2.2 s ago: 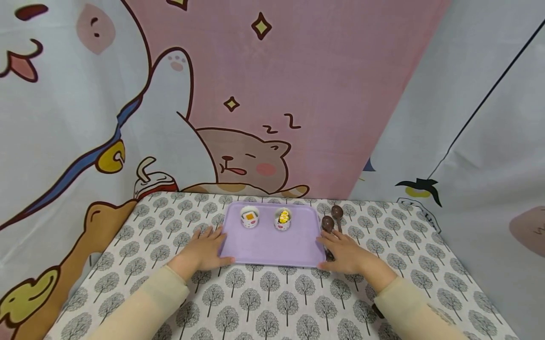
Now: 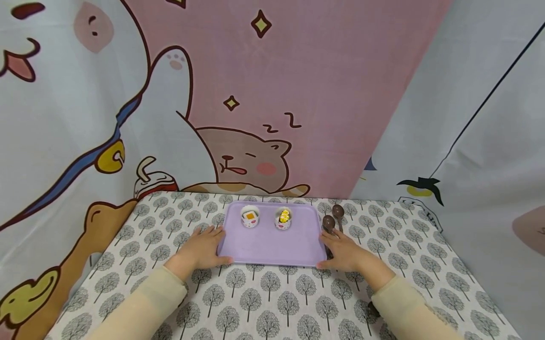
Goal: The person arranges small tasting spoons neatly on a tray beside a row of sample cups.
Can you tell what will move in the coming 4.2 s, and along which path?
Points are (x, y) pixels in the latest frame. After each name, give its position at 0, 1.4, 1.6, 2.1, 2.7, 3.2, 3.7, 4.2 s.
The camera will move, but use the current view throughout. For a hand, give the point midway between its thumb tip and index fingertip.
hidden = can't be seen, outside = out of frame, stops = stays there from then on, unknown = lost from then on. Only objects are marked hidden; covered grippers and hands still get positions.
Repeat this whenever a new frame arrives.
right hand: (325, 251) (337, 233) (339, 230) (344, 224) (348, 222) (349, 225) stops

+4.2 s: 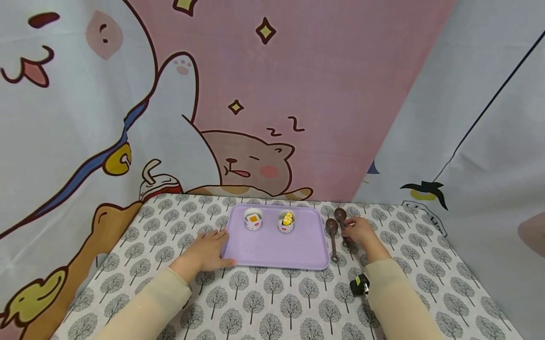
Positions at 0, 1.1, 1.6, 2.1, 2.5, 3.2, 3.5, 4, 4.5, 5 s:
brown tasting spoon: (343, 226) (344, 229) (345, 231) (346, 230) (346, 229) (343, 228) (338, 227) (329, 225) (322, 224) (316, 222)
right hand: (351, 230) (351, 233) (353, 234) (353, 233) (353, 233) (349, 232) (345, 231) (335, 230) (328, 228) (323, 226)

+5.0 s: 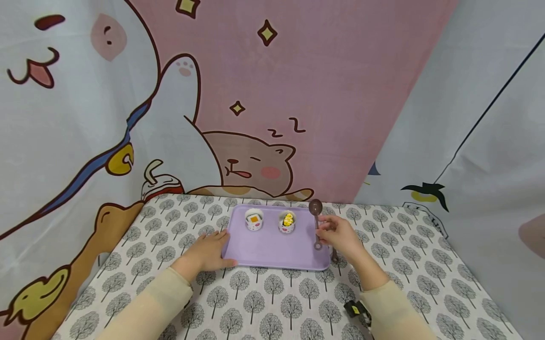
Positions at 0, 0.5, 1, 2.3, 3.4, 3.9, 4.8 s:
brown tasting spoon: (317, 223) (308, 220) (297, 222) (276, 229) (271, 236) stops
right hand: (323, 227) (315, 224) (304, 225) (281, 234) (276, 240) stops

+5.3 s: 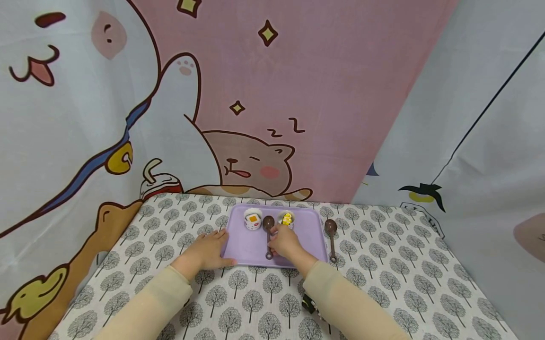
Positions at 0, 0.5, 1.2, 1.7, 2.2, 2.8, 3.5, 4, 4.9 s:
right hand: (275, 241) (275, 240) (275, 241) (277, 240) (280, 236) (286, 236) (295, 236) (305, 235) (327, 229)

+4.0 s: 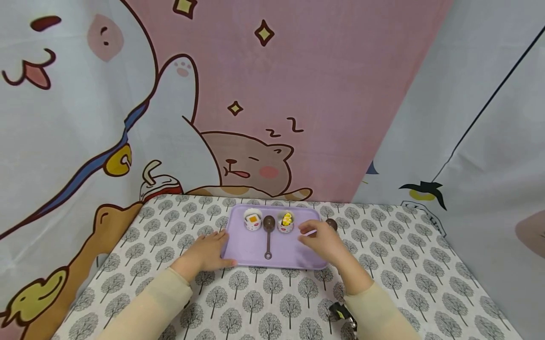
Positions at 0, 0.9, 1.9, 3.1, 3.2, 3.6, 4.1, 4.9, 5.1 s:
right hand: (305, 235) (327, 229) (338, 232) (340, 239) (340, 239) (340, 241) stops

